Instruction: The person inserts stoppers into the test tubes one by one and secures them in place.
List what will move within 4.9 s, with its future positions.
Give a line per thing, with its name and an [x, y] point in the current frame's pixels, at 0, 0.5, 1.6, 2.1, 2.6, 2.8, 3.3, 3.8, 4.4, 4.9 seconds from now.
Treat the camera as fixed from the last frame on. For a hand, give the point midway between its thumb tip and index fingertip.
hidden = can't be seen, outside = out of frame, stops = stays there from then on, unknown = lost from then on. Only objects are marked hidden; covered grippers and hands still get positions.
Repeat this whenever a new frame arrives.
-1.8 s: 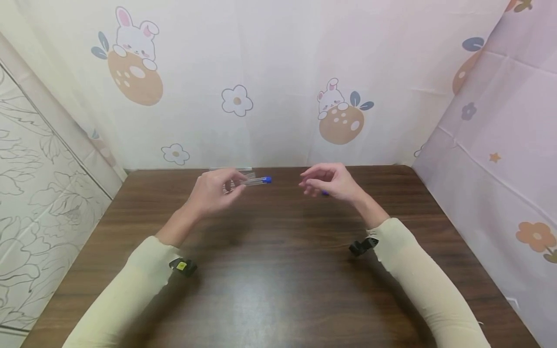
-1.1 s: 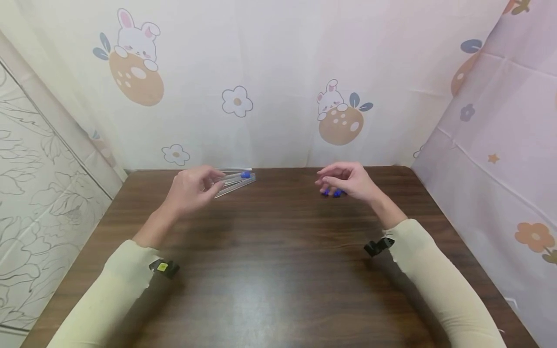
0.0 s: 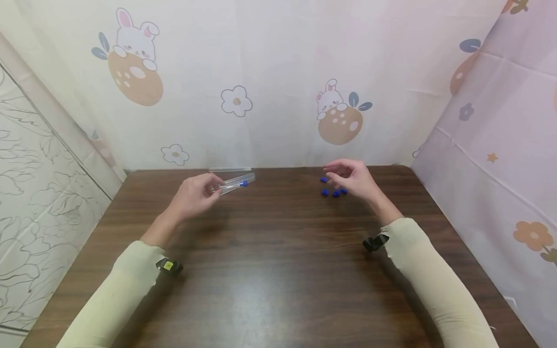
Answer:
clear test tube with blue stopper: [220, 189] [224, 198] [223, 211] stops
left hand: [227, 189] [231, 199] [234, 212] [233, 211] [235, 199] [236, 195] [238, 188] stops
right hand: [335, 172] [335, 177] [332, 186] [333, 187] [334, 185] [333, 187] [333, 190] stops

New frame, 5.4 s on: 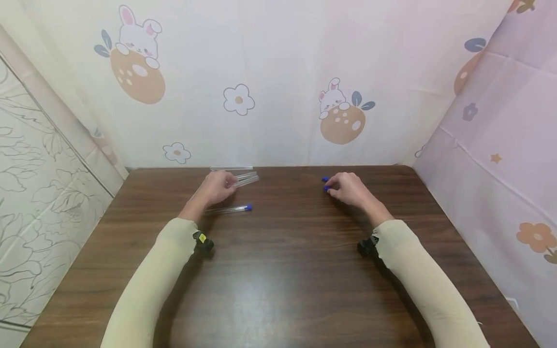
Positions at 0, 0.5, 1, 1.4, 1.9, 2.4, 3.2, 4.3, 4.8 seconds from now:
clear test tube: [237, 184] [233, 176] [229, 173] [227, 170] [226, 169] [224, 170] [227, 172] [241, 178] [248, 178]
blue stopper: [327, 189] [328, 180] [329, 175] [331, 169] [330, 166] [330, 166] [325, 168] [311, 173] [305, 174]
left hand: [242, 186] [240, 178] [236, 173] [234, 170] [232, 169] [228, 171] [233, 174] [249, 179] [256, 180]
right hand: [336, 189] [338, 181] [339, 176] [340, 171] [341, 169] [340, 169] [335, 171] [323, 175] [315, 176]

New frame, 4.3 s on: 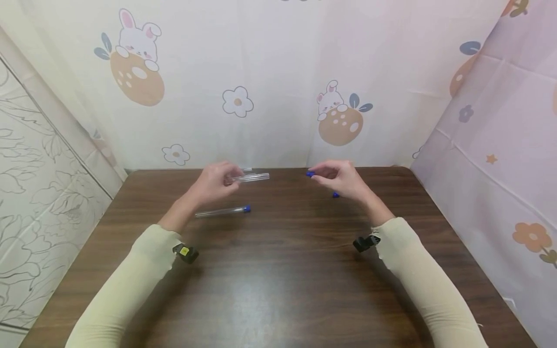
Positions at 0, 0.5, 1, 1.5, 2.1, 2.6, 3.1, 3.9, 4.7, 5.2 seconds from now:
clear test tube: [240, 179] [247, 180] [254, 180] [260, 181] stops
blue stopper: [310, 174] [303, 175] [297, 176] [291, 179] [291, 180] [293, 180] [294, 181] [292, 183] stops
left hand: [248, 181] [255, 181] [263, 182] [268, 183] [268, 183] [269, 184] stops
right hand: [321, 176] [314, 177] [308, 179] [301, 181] [302, 182] [304, 181] [305, 183] [303, 184] stops

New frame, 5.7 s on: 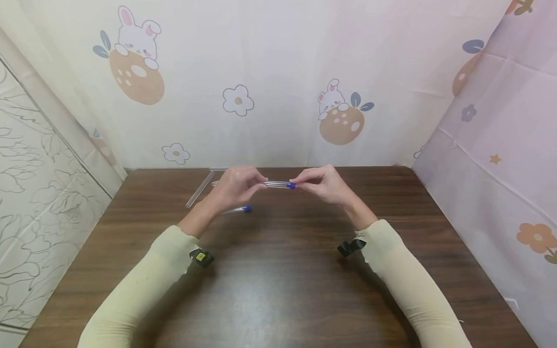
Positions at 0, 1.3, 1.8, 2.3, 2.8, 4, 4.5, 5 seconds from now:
clear test tube: [264, 184] [264, 185] [265, 185] [264, 185] [262, 186] [259, 181] [244, 179] [234, 175]
blue stopper: [292, 185] [292, 188] [292, 187] [291, 188] [288, 189] [286, 180] [271, 177] [261, 169]
left hand: [273, 186] [274, 188] [274, 187] [275, 187] [273, 188] [269, 183] [255, 181] [242, 176]
right hand: [302, 185] [300, 188] [301, 188] [301, 189] [299, 190] [306, 182] [323, 180] [327, 173]

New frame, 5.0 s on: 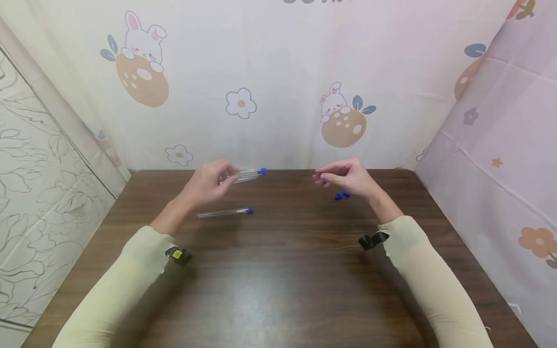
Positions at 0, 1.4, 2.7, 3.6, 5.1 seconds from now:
clear test tube: [236, 176] [227, 178] [225, 197] stops
blue stopper: [263, 171] [252, 173] [248, 192] [249, 198] [250, 198]
left hand: [245, 177] [235, 178] [236, 197] [236, 202] [236, 192]
right hand: [328, 175] [337, 172] [345, 189] [348, 197] [347, 197]

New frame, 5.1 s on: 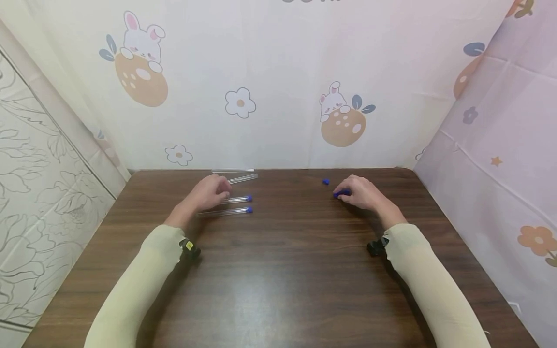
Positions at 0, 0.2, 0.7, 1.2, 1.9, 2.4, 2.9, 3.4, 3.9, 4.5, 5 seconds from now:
blue stopper: [336, 195] [335, 194] [332, 187] [329, 185] [328, 184] [328, 184] [327, 180] [326, 176] [328, 173] [325, 171] [322, 172]
left hand: [236, 192] [236, 187] [238, 182] [239, 177] [242, 182] [242, 182] [241, 179] [242, 178] [244, 176] [241, 177] [238, 177]
right hand: [347, 196] [346, 195] [342, 189] [340, 187] [339, 187] [339, 187] [337, 183] [338, 178] [339, 175] [335, 173] [333, 175]

